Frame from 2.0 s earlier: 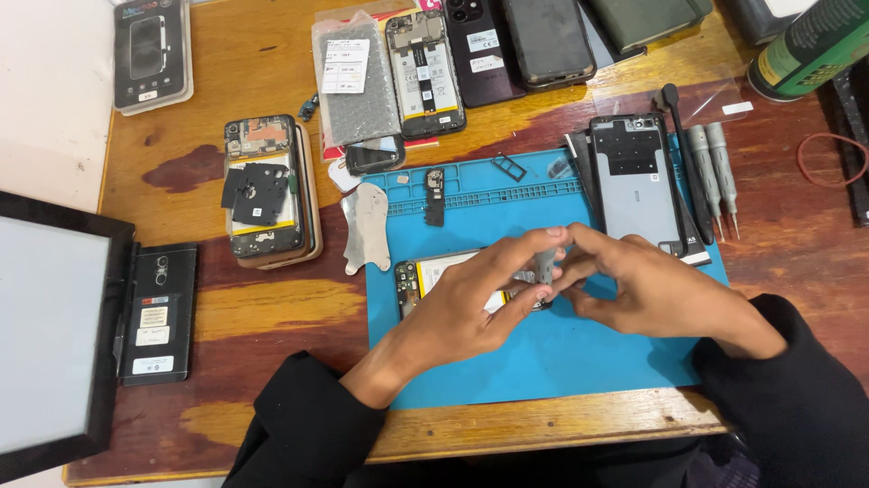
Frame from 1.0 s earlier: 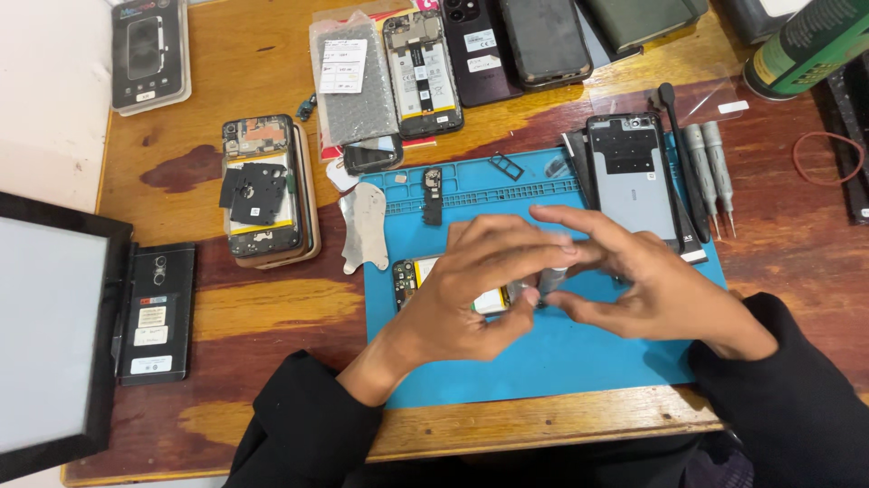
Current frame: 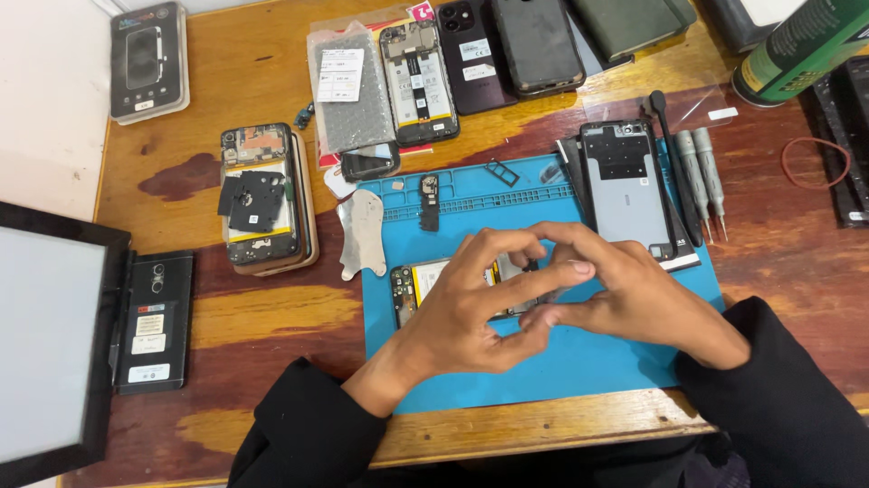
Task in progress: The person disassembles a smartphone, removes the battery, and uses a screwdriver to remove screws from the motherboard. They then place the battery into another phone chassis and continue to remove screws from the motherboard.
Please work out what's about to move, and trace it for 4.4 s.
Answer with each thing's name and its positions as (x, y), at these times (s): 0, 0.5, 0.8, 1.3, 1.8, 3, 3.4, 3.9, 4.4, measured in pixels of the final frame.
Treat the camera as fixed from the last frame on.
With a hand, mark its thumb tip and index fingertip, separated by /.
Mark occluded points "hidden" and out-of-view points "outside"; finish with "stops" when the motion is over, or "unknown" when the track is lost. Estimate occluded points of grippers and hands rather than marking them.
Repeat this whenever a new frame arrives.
opened Oppo phone with white battery: (462, 289) (462, 289) (462, 289) (462, 289) (462, 289) (460, 218) (452, 211) (501, 235) (502, 238)
silver precision screwdriver: (551, 282) (552, 278) (550, 278) (549, 287) (437, 208) hidden hidden (412, 251) (412, 251)
black cleaning brush: (673, 167) (673, 167) (673, 167) (673, 167) (673, 167) (606, 180) (525, 267) (541, 232) (572, 212)
left hand: (555, 316)/(576, 277) (552, 300)/(571, 260) (547, 292)/(569, 258) (559, 311)/(572, 260) (433, 223)/(437, 192) (454, 216)/(456, 198) (444, 207)/(446, 187) (495, 234)/(497, 195) (495, 265)/(499, 188)
right hand: (546, 319)/(529, 227) (555, 308)/(534, 222) (557, 321)/(538, 227) (555, 318)/(547, 253) (644, 182)/(654, 156) (608, 193)/(599, 161) (561, 274)/(527, 256) (568, 248)/(549, 234) (577, 218)/(557, 198)

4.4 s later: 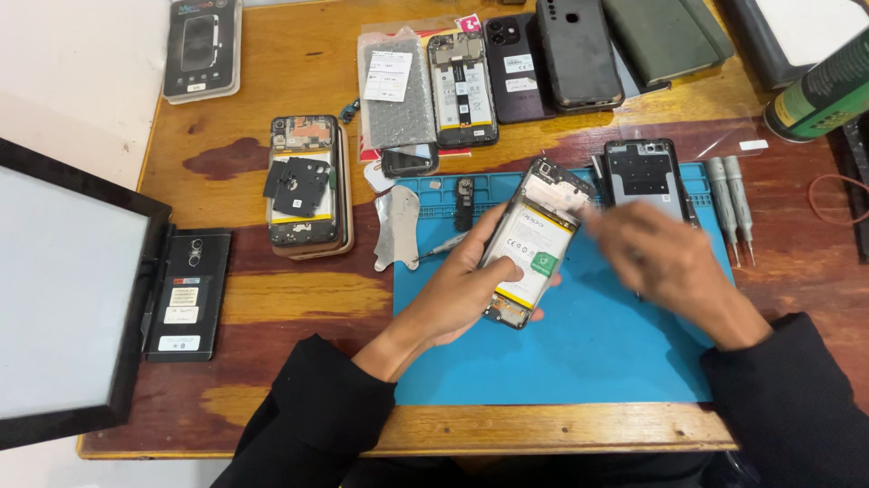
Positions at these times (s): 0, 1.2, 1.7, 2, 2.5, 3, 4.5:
opened Oppo phone with white battery: (535, 243) (515, 211) (462, 196) (470, 200) (471, 222) (525, 233) (497, 284)
black cleaning brush: (604, 224) (561, 269) (589, 249) (579, 284) stops
black and grey phone back cover: (646, 192) (646, 192) (646, 192) (646, 192) (651, 206) (610, 208) (665, 227)
left hand: (519, 271)/(529, 197) (506, 280)/(509, 179) (427, 188)/(473, 170) (428, 191)/(488, 169) (444, 203)/(506, 190) (533, 246)/(509, 176) (524, 269)/(537, 276)
right hand: (601, 234)/(585, 211) (574, 284)/(555, 261) (575, 250)/(590, 224) (649, 206)/(711, 171) (629, 220)/(694, 175) (625, 214)/(616, 192) (661, 209)/(693, 157)

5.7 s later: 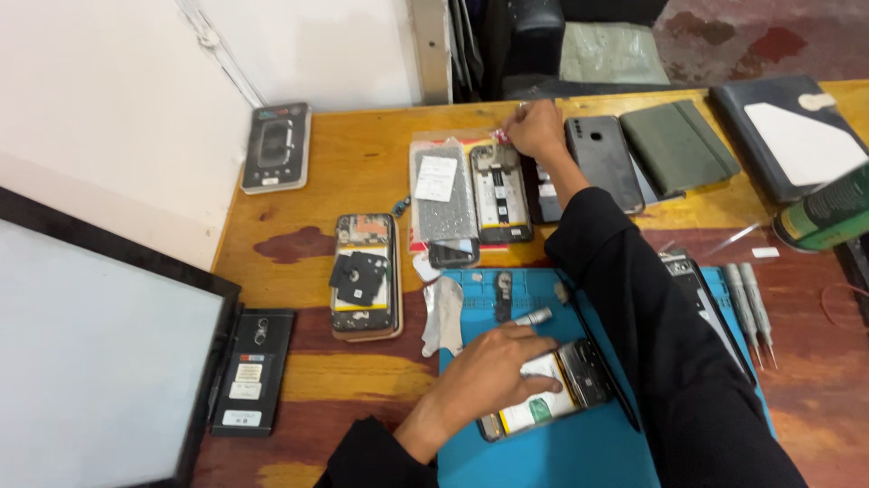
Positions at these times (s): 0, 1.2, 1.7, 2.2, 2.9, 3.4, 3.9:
small pink wipe packet: (501, 134) (566, 291) (577, 306) (575, 310) (600, 314) (777, 312) (805, 295)
small white wipe: hidden hidden hidden hidden (589, 302) (637, 300) (647, 331)
left hand: (556, 393)/(552, 347) (542, 294)/(543, 264) (567, 287)/(567, 286) (560, 299)/(564, 283) (594, 317)/(600, 285) (649, 307)/(642, 313) (658, 320)/(633, 333)
right hand: (499, 112)/(508, 113) (573, 278)/(563, 265) (586, 301)/(584, 289) (573, 314)/(573, 295) (601, 309)/(592, 299) (762, 303)/(781, 288) (663, 331)/(653, 311)

